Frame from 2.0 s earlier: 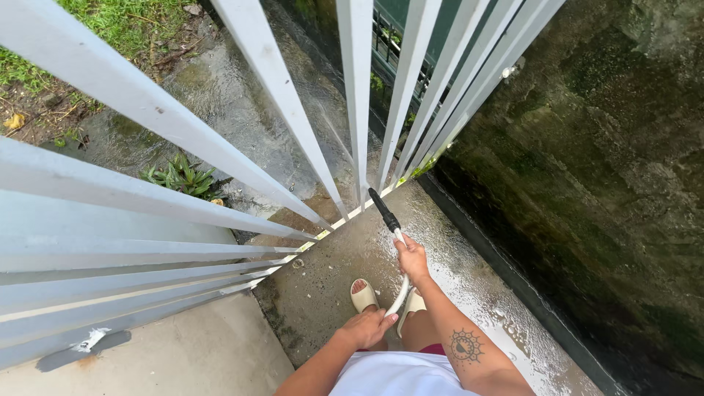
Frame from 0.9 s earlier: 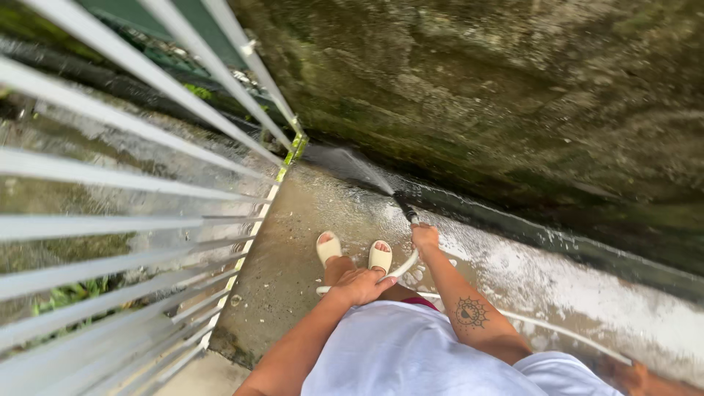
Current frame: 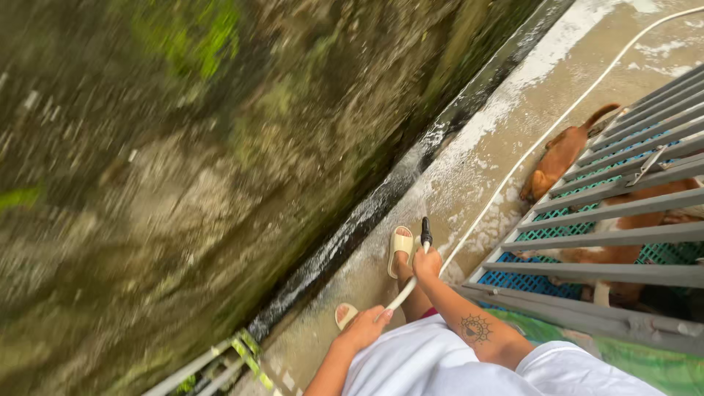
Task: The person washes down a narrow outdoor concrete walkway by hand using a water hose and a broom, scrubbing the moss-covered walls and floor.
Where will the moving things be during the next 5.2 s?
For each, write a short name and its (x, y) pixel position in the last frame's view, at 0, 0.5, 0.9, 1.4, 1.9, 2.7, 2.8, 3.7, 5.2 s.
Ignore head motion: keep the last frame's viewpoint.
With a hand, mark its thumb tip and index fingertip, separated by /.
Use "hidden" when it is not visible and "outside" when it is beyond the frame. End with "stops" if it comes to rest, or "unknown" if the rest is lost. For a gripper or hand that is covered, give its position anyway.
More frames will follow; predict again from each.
white water hose with black spray nozzle: (426, 245) (485, 161) (537, 124) (588, 61) (634, 10) outside outside outside outside
left hand: (389, 312)/(384, 321) (445, 206)/(437, 212) (454, 172)/(446, 177) (505, 95)/(496, 109) (574, 29)/(553, 46) outside outside outside outside
right hand: (421, 247)/(421, 253) (477, 164)/(478, 170) (530, 127)/(525, 136) (574, 72)/(567, 80) (614, 31)/(607, 38) outside outside outside outside

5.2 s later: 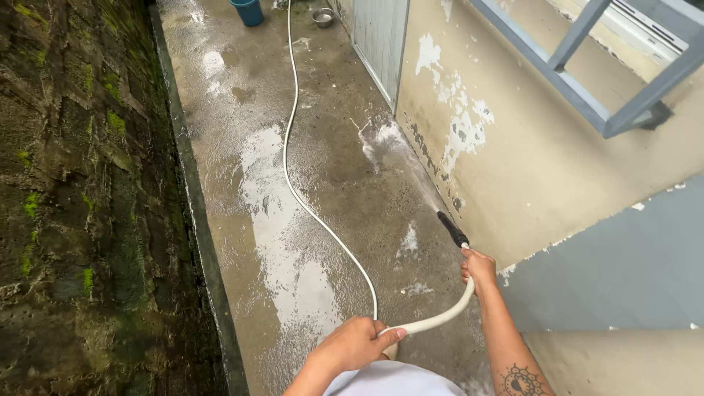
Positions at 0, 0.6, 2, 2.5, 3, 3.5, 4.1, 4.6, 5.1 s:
white water hose with black spray nozzle: (465, 246) (427, 168) (448, 218) (464, 237) (491, 235) (521, 234) (521, 232) (525, 235) (529, 240)
left hand: (402, 333)/(380, 355) (360, 223)/(336, 242) (358, 204)/(330, 214) (369, 217)/(345, 223) (419, 206)/(389, 212) (467, 201)/(452, 212) (467, 206)/(446, 219) (474, 206)/(457, 218) (477, 212)/(444, 221)
right hand: (464, 250)/(461, 249) (430, 183)/(430, 183) (456, 249)/(451, 252) (465, 265)/(458, 270) (486, 268)/(484, 269) (513, 266)/(509, 269) (512, 263)/(508, 266) (515, 265)/(510, 268) (518, 269)/(515, 274)

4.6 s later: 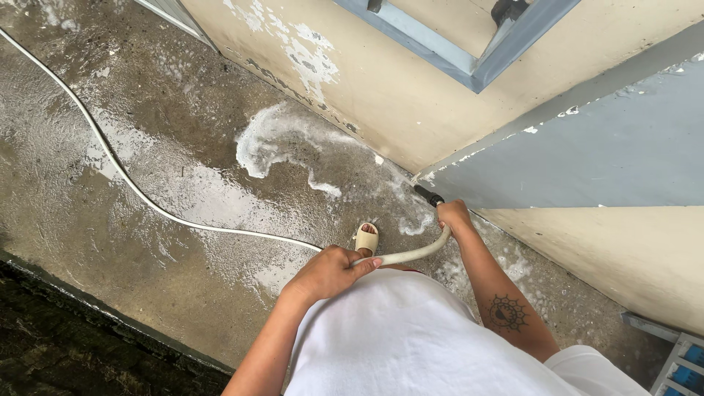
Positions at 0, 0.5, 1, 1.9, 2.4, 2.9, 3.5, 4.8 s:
white water hose with black spray nozzle: (441, 205) (447, 208) (471, 212) (465, 218) (450, 222) (362, 222) (223, 209) (36, 38)
left hand: (381, 264)/(370, 266) (387, 262)/(359, 283) (405, 239)/(378, 254) (401, 250)/(376, 265) (378, 265)/(349, 279) (302, 292)/(286, 305) (171, 318)/(170, 339) (5, 121)/(41, 154)
right hand: (442, 210)/(440, 216) (446, 211)/(446, 220) (467, 216)/(463, 219) (461, 226)/(457, 231) (448, 229)/(444, 237) (376, 226)/(375, 224) (263, 204)/(266, 197) (99, 55)/(105, 56)

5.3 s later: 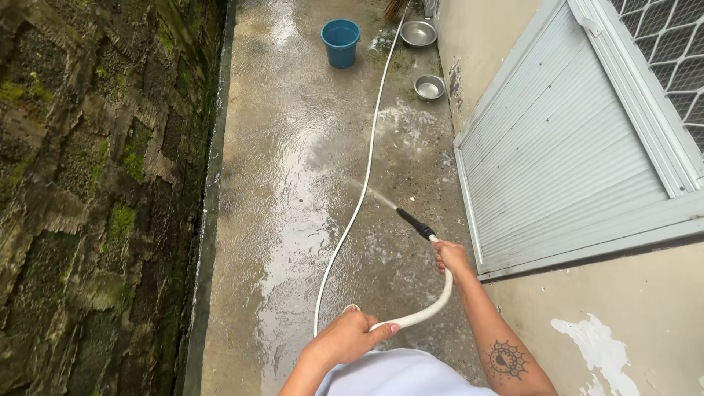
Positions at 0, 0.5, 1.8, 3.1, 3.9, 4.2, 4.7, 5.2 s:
white water hose with black spray nozzle: (433, 239) (444, 131) outside outside outside outside outside outside
stick broom with long wooden handle: (394, 10) (394, 10) (394, 10) (394, 10) (394, 10) outside outside outside
left hand: (396, 329)/(371, 344) (393, 178)/(370, 197) outside outside outside outside outside outside
right hand: (434, 245)/(433, 240) (443, 151)/(444, 149) outside/(362, 0) outside outside outside outside outside

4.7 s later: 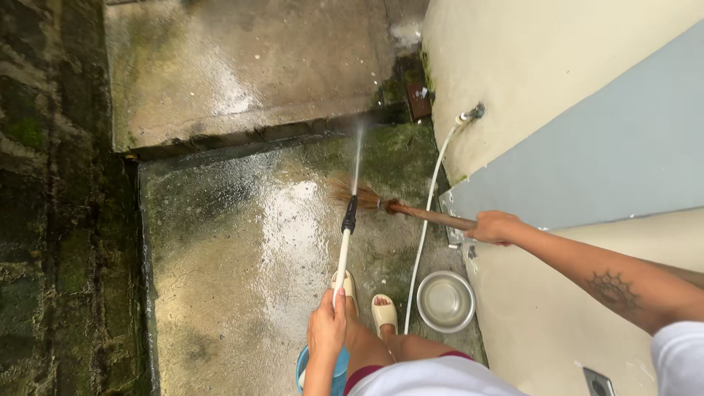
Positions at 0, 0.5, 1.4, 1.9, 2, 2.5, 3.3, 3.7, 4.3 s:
white water hose with black spray nozzle: (347, 233) (326, 215) (352, 219) (352, 223) (348, 223) (327, 218) (346, 217) (368, 218) (366, 220)
stick broom with long wooden handle: (451, 221) (414, 212) (388, 247) (372, 257) (383, 241) (359, 228) (406, 242) (392, 253) (397, 249)
left hand: (340, 296)/(338, 304) (313, 266)/(313, 273) (345, 261)/(342, 272) (345, 267)/(343, 280) (343, 267)/(341, 281) (324, 263)/(324, 274) (339, 259)/(337, 273) (357, 261)/(355, 274) (356, 262)/(353, 275)
right hand: (464, 233)/(482, 232) (407, 217)/(415, 234) (398, 265)/(406, 276) (378, 269)/(389, 273) (394, 257)/(407, 261) (361, 240)/(370, 244) (414, 255)/(420, 263) (390, 265)/(395, 275) (393, 261)/(406, 247)

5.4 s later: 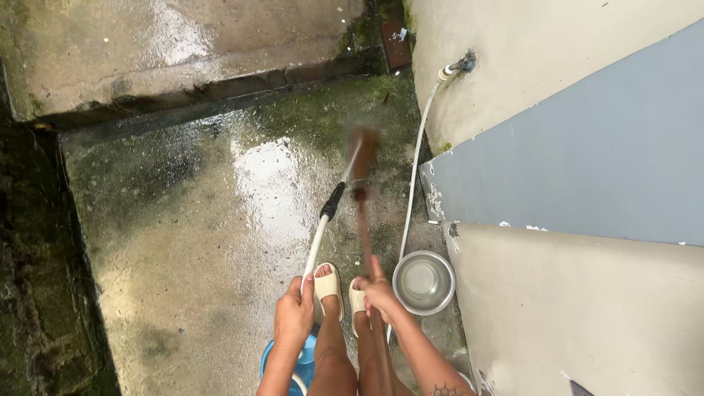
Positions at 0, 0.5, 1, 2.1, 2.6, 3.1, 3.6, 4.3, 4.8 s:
white water hose with black spray nozzle: (324, 219) (285, 220) (276, 212) (328, 220) (342, 228) (295, 227) (264, 218) (315, 213) (342, 203)
stick broom with long wooden handle: (366, 251) (380, 205) (384, 188) (395, 237) (400, 252) (310, 258) (292, 226) (347, 244) (365, 241)
left hand: (309, 277)/(309, 290) (274, 279)/(276, 294) (264, 273)/(268, 288) (313, 275)/(313, 286) (324, 285)/(322, 291) (283, 289)/(285, 301) (257, 283)/(261, 296) (298, 274)/(297, 288) (321, 262)/(320, 275)
right hand: (359, 281)/(376, 259) (371, 218)/(386, 203) (376, 202)/(393, 191) (398, 266)/(407, 251) (406, 282)/(414, 266) (324, 282)/(330, 256) (299, 248)/(308, 226) (355, 273)/(363, 248) (367, 270)/(379, 245)

